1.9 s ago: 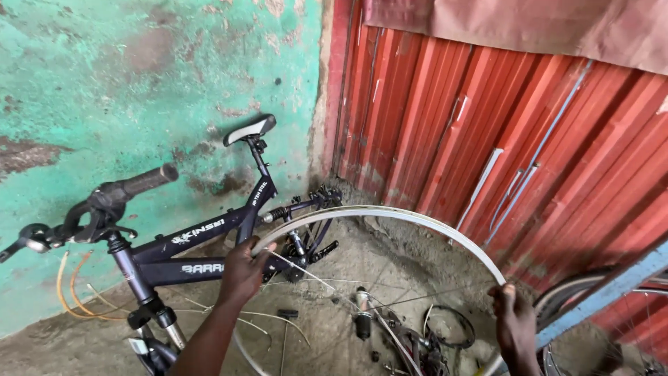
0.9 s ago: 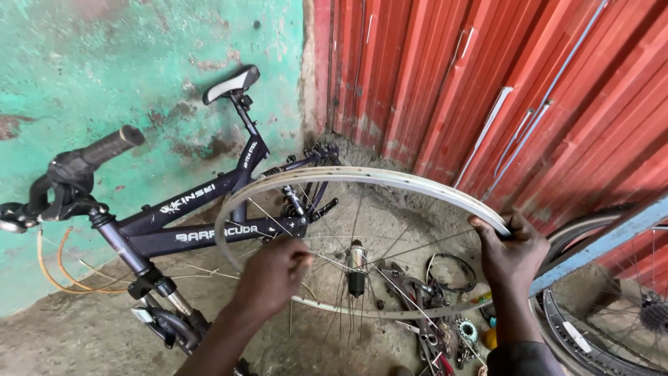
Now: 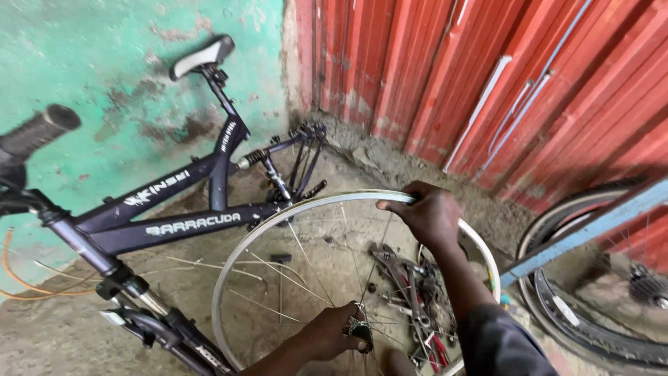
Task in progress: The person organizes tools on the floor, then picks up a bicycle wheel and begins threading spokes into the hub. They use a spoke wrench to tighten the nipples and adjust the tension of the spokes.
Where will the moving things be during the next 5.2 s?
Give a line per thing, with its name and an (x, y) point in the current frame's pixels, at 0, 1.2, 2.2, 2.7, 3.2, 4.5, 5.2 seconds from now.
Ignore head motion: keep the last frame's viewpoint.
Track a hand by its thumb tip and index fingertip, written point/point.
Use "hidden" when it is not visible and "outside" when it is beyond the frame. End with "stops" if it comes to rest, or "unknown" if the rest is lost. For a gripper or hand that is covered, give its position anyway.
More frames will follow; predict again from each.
left hand: (363, 344)/(359, 322) (345, 319)/(354, 321) (346, 321)/(350, 321) (342, 321)/(345, 320) (339, 325)/(344, 320) (340, 328)/(341, 316) (352, 303)/(343, 295)
right hand: (380, 207)/(404, 197) (365, 316)/(361, 316) (375, 318)/(375, 315) (437, 300)/(447, 303) (431, 244)/(433, 243) (355, 268)/(356, 284) (353, 267)/(354, 283)

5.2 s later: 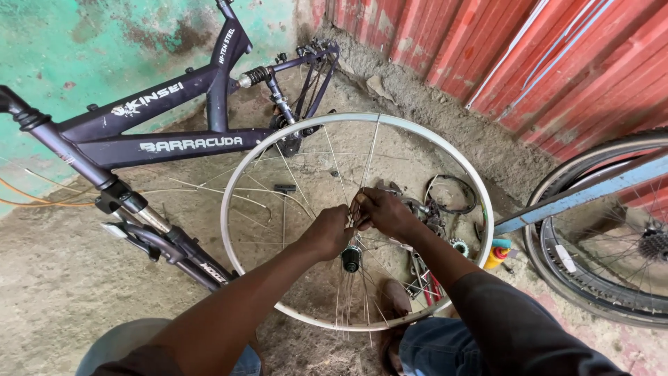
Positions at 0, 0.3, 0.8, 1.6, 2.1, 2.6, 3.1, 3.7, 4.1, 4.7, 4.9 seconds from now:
silver bicycle wheel with hub and spokes: (355, 227) (356, 227) (347, 230) (350, 227) (339, 207) (320, 178) (312, 152) (310, 119) (324, 119) (333, 118) (326, 118)
thin metal spoke: hidden hidden hidden hidden (370, 184) (402, 181) (445, 235) (477, 275) (476, 265) stops
left hand: (354, 231)/(345, 223) (353, 228)/(349, 225) (352, 228)/(346, 236) (353, 225)/(344, 232) (338, 194)/(332, 200) (323, 163)/(320, 173) (316, 130)/(316, 139) (321, 124)/(320, 132) (326, 138)/(329, 143) (337, 140)/(339, 145) (334, 138)/(335, 144)
right hand: (359, 194)/(359, 211) (358, 195)/(358, 213) (363, 194)/(360, 208) (363, 191)/(361, 202) (393, 187)/(393, 190) (438, 191)/(442, 206) (482, 203)/(471, 206) (464, 233)/(459, 234) (428, 226)/(426, 226) (417, 225)/(427, 223) (432, 215)/(435, 217)

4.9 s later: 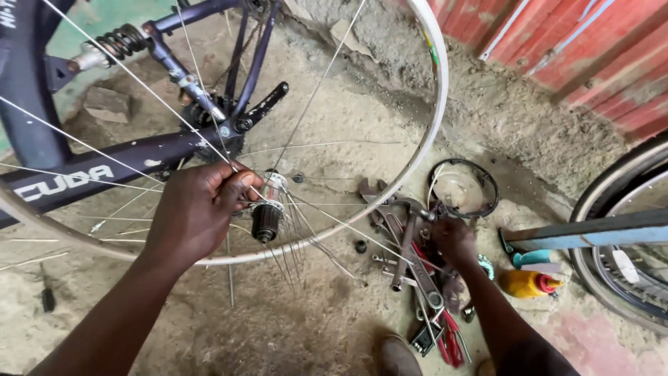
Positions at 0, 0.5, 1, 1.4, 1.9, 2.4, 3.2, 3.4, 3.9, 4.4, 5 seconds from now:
silver bicycle wheel with hub and spokes: (224, 136) (199, 125) (211, 118) (244, 124) (307, 148) (309, 162) (196, 126) (187, 129) (205, 114) (210, 119) (208, 119)
thin metal spoke: hidden (447, 250) (439, 251) (387, 277) (385, 284) (391, 289) (401, 299) (391, 299) (445, 266) (505, 230) hidden
thin metal spoke: hidden hidden hidden hidden hidden (388, 287) (373, 287) (370, 285) (354, 277) (338, 270) (338, 270)
left hand: (249, 175)/(257, 183) (231, 166)/(242, 173) (245, 171)/(252, 183) (252, 176)/(270, 187) (292, 207)/(285, 205) (285, 197)/(281, 204) (249, 175)/(248, 172) (246, 172)/(247, 164) (251, 173)/(248, 167) (249, 177)/(244, 177) (247, 185)/(242, 189)
right hand: (436, 228)/(441, 227) (458, 202)/(463, 202) (454, 209)/(454, 212) (387, 246)/(386, 249) (382, 249)/(383, 254) (362, 266)/(362, 272) (402, 238)/(398, 239) (401, 233)/(396, 234) (442, 226)/(440, 222) (565, 213)/(563, 215) (482, 199)/(476, 201)

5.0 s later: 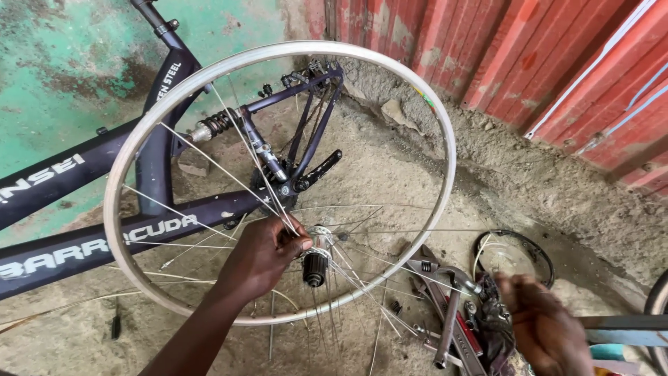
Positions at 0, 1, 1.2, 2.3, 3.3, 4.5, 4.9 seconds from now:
thin metal spoke: hidden (426, 259) (423, 263) (420, 278) (411, 275) (409, 270) (406, 268)
right hand: (533, 279)/(526, 280) (484, 275)/(477, 268) (472, 279)/(468, 271) (468, 296)/(449, 284) (463, 295)/(448, 288) (460, 287)/(450, 285) (460, 287)/(449, 285)

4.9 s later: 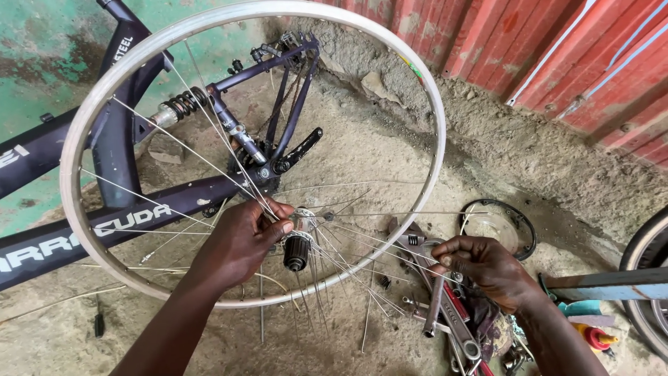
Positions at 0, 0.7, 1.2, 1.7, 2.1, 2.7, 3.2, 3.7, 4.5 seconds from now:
silver bicycle wheel with hub and spokes: (259, 165) (261, 168) (258, 163) (272, 168) (271, 173) stops
thin metal spoke: (391, 244) (394, 250) (393, 247) (470, 253) (560, 260) (531, 244) (352, 274) (348, 271) hidden
right hand: (445, 259)/(435, 258) (448, 268)/(436, 265) (448, 265)/(439, 258) (519, 264)/(504, 247) (524, 288)/(514, 282) (477, 254)/(464, 244) (386, 325)/(379, 316) (368, 345)/(363, 316) (318, 337)/(317, 294)

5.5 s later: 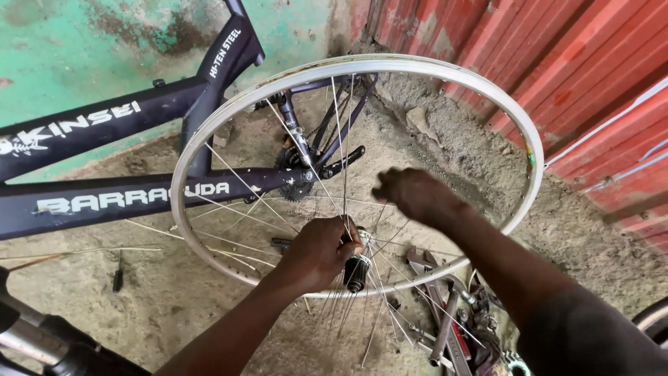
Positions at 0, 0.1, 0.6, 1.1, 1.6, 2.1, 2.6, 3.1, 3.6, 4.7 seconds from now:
silver bicycle wheel with hub and spokes: (357, 186) (356, 188) (364, 187) (366, 188) (370, 190) (375, 195) (362, 188) (352, 186) (358, 186) (348, 183)
right hand: (376, 193)/(376, 182) (398, 185)/(382, 170) (369, 250)/(361, 240) (377, 229)/(373, 229) (394, 202)/(393, 203) (358, 209)/(358, 209) (424, 157)/(419, 149) (512, 207)/(493, 197) (393, 222)/(390, 208) (365, 298)/(368, 261)

